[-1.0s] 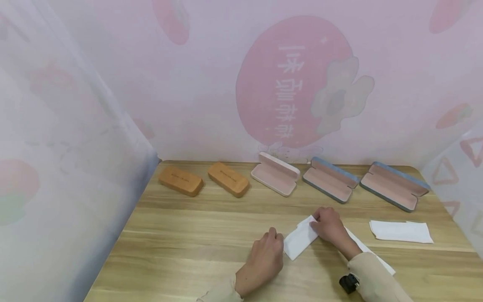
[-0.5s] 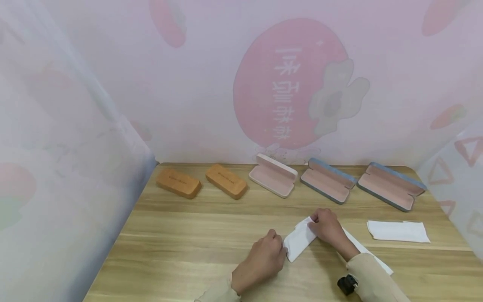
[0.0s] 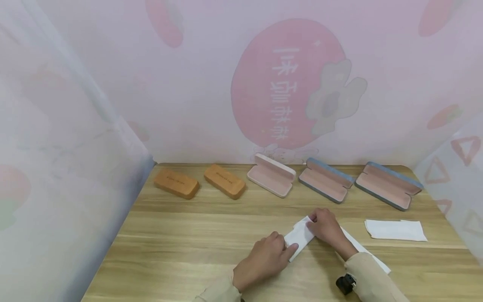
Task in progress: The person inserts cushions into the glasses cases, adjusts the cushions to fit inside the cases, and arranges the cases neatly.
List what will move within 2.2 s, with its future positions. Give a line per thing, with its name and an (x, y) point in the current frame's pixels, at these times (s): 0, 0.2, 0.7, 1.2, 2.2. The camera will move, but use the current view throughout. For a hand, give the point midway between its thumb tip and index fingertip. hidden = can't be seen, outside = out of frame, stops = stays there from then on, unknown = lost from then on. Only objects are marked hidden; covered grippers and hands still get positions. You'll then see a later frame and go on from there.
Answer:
folded white tissue cushion: (299, 237) (299, 237) (298, 233) (295, 228) (287, 221)
left hand: (280, 248) (278, 248) (273, 239) (267, 232) (261, 220)
right hand: (299, 221) (299, 221) (300, 219) (301, 215) (290, 208)

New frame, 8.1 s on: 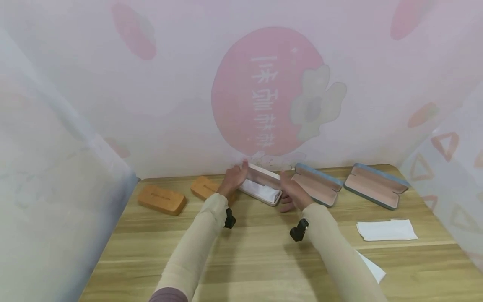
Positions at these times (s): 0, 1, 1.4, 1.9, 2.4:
left hand: (236, 167) (235, 171) (232, 174) (227, 182) (231, 182)
right hand: (274, 178) (268, 184) (267, 186) (267, 195) (271, 191)

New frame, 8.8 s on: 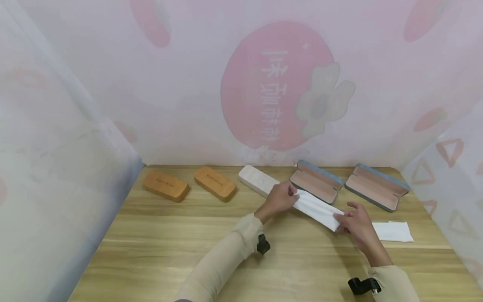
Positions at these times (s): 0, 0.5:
folded white tissue cushion: (318, 210) (314, 198)
left hand: (287, 194) (286, 183)
right hand: (332, 206) (328, 196)

